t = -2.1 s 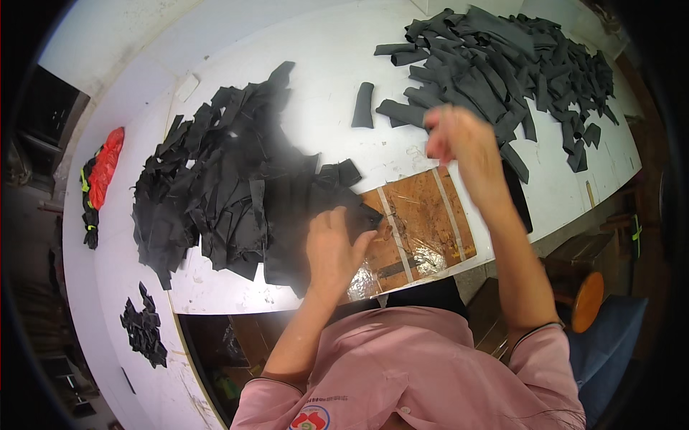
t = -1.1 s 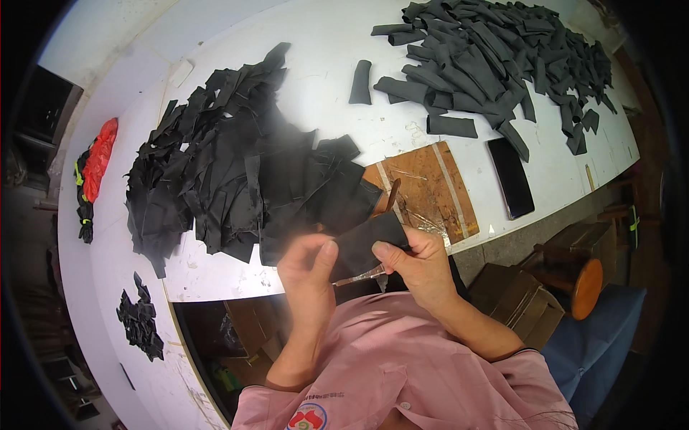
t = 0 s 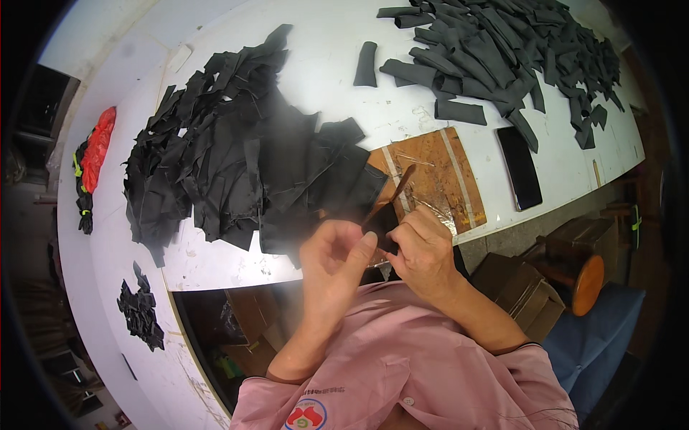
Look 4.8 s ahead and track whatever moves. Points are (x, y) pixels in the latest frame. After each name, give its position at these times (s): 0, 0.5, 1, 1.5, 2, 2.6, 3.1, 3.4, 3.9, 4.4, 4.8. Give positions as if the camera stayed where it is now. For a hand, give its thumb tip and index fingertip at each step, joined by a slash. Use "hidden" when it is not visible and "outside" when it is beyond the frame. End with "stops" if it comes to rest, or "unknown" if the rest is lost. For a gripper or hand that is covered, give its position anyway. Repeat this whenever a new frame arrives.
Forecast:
thin brown wooden stick: (396, 191) (364, 181) (359, 182) (360, 176) hidden hidden hidden hidden hidden hidden hidden
dark gray fabric sleeve: (381, 228) (356, 232) (355, 238) (361, 236) (392, 233) (377, 175) (396, 183) (370, 195) (394, 186) (403, 184) (382, 188)
left hand: (373, 238)/(364, 238) (345, 248)/(339, 246) (345, 237)/(337, 224) (330, 235)/(327, 208) (388, 246)/(380, 230) (345, 162)/(376, 141) (388, 192)/(384, 158) (374, 204)/(374, 176) (423, 196)/(415, 184) (427, 195)/(421, 174) (338, 173)/(361, 166)
right hand: (395, 245)/(403, 244) (352, 263)/(375, 258) (376, 227)/(378, 230) (366, 222)/(361, 236) (400, 237)/(407, 233) (399, 155)/(405, 178) (407, 182)/(407, 165) (393, 209)/(413, 192) (400, 201)/(408, 190) (399, 202)/(402, 190) (392, 208)/(412, 203)

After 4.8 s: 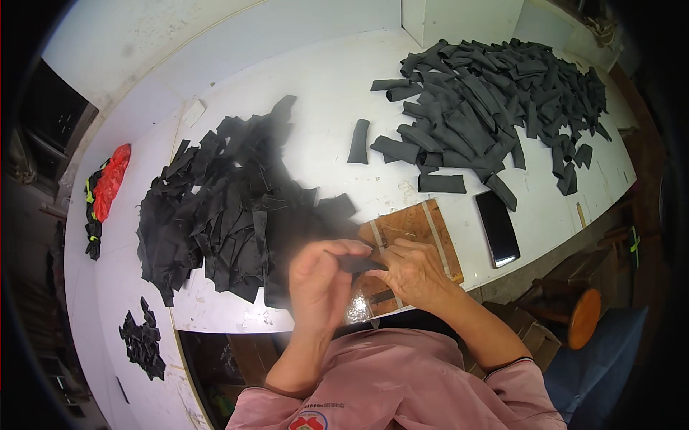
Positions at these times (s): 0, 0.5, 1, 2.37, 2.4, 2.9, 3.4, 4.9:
thin brown wooden stick: hidden hidden hidden (337, 259) (340, 258) (357, 260) (355, 258) hidden
dark gray fabric sleeve: (360, 263) (411, 189) hidden hidden hidden hidden hidden hidden
dark gray fabric sleeve: hidden hidden hidden hidden hidden (333, 299) (343, 306) (378, 270)
left hand: (322, 259)/(340, 253) (329, 246)/(329, 235) (317, 251)/(320, 248) (340, 301)/(338, 300) (337, 296)/(334, 294) (315, 292)/(321, 264) (313, 290)/(309, 266) (367, 268)/(367, 241)
right hand: (372, 276)/(389, 271) (388, 212)/(391, 230) (376, 297)/(378, 296) (350, 313)/(356, 304) (351, 313)/(357, 305) (359, 298)/(358, 298) (356, 287)/(353, 298) (373, 246)/(381, 257)

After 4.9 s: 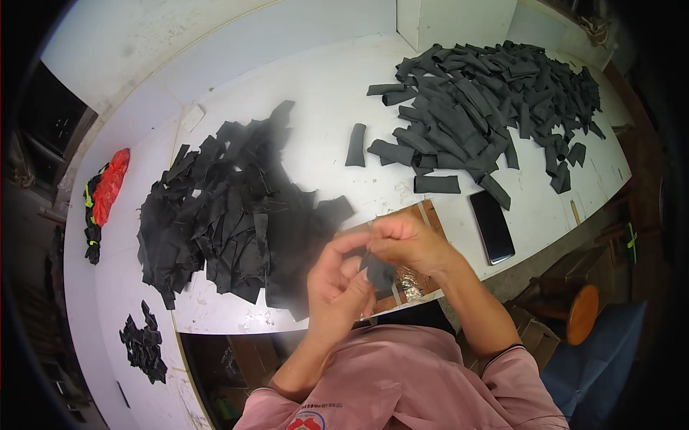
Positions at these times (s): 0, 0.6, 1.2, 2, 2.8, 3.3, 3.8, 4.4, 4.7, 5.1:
thin brown wooden stick: hidden hidden hidden hidden (383, 231) (387, 265) (381, 266) (366, 260) (366, 262) (371, 261)
dark gray fabric sleeve: (378, 269) (354, 266) (392, 268) (364, 261) (391, 254) hidden hidden hidden hidden hidden
dark gray fabric sleeve: hidden hidden hidden hidden hidden hidden hidden (335, 302) (361, 333) (358, 336)
left hand: (368, 267)/(368, 241) (354, 267)/(354, 260) (397, 272)/(396, 261) (360, 264)/(366, 251) (381, 271)/(372, 244) (283, 255)/(281, 252) (284, 261)/(283, 253) (315, 293)/(313, 284) (372, 305)/(357, 295) (363, 310)/(355, 305)
right hand: (373, 246)/(381, 257) (371, 265)/(384, 253) (378, 269)/(378, 258) (371, 277)/(377, 260) (380, 271)/(380, 260) (403, 257)/(400, 268) (369, 306)/(374, 304) (336, 321)/(355, 305) (365, 306)/(370, 304) (371, 309)/(373, 307)

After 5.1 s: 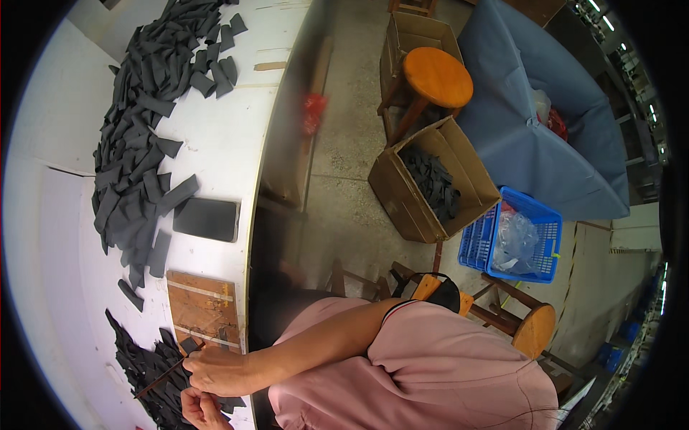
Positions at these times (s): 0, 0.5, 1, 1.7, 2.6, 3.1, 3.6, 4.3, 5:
dark gray fabric sleeve: (228, 403) (235, 398) (202, 385) (216, 407) (167, 371) (156, 382) (166, 365) (161, 382) (171, 364)
left hand: (203, 393)/(203, 392) (200, 382)/(199, 380) (193, 399)/(190, 385) (204, 410)/(190, 379) (164, 379)/(154, 362) (157, 392)/(151, 388) (161, 373)/(155, 371) (151, 406)/(148, 396) (153, 383)/(150, 380)
right hand: (206, 388)/(209, 382) (201, 379)/(206, 373) (205, 380)/(204, 372) (196, 388)/(206, 390) (154, 360)/(164, 365) (158, 379)/(158, 367) (176, 362)/(176, 352) (180, 370)/(180, 354) (199, 346)/(190, 344)

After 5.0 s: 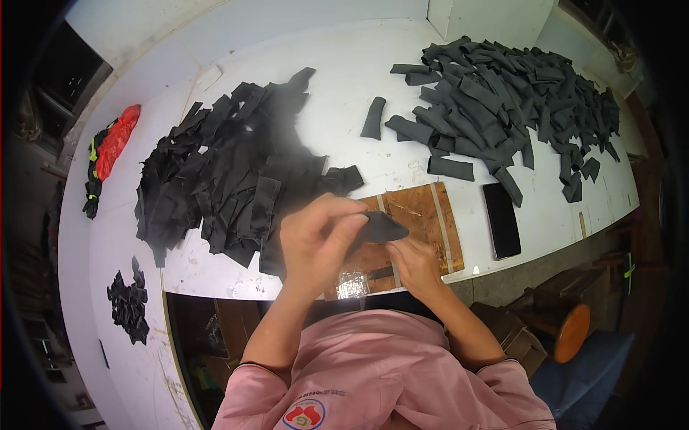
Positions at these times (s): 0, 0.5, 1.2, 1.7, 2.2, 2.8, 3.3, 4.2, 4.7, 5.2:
dark gray fabric sleeve: (377, 228) (462, 69) hidden hidden hidden hidden hidden hidden hidden hidden
dark gray fabric sleeve: hidden (357, 226) (363, 248) (368, 239) (339, 249) (337, 263) (348, 246) (370, 245) (366, 224) (363, 220)
left hand: (360, 216)/(361, 209) (340, 222)/(336, 219) (326, 285)/(318, 267) (334, 286)/(331, 276) (322, 279)/(318, 279) (327, 266)/(322, 257) (333, 274)/(331, 258) (363, 245)/(354, 234) (336, 215)/(373, 191) (341, 221)/(360, 198)
right hand: (394, 251)/(394, 240) (440, 130)/(435, 134) (347, 262)/(342, 269) (346, 261)/(343, 261) (340, 287)/(360, 269) (354, 265)/(354, 257) (353, 265)/(351, 273) (384, 234)/(392, 231) (381, 206)/(380, 224) (369, 210)/(375, 230)

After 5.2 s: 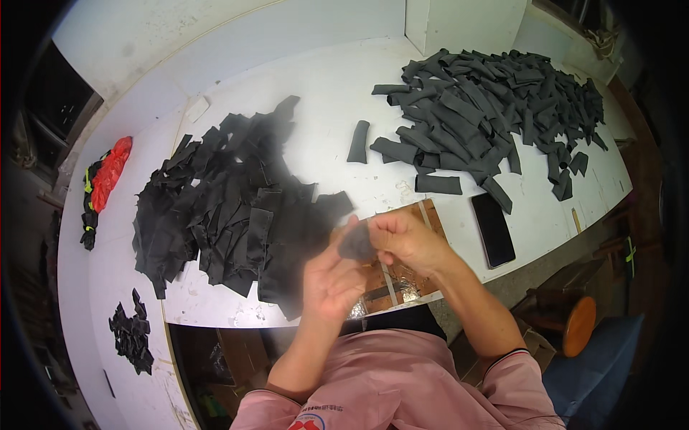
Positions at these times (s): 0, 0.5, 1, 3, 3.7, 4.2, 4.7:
dark gray fabric sleeve: (357, 242) (370, 253) (365, 248) (424, 141) (406, 180) (415, 247) (423, 254)
left hand: (337, 244)/(353, 221) (365, 258)/(358, 225) (361, 254)/(364, 240) (275, 218)/(273, 215) (410, 284)/(387, 240) (397, 231)/(413, 231) (413, 233)/(424, 226)
right hand: (362, 232)/(370, 251) (372, 240)/(370, 248) (374, 263)/(384, 248) (452, 151)/(457, 158) (436, 180)/(430, 168) (407, 256)/(417, 232) (463, 222)/(467, 196)

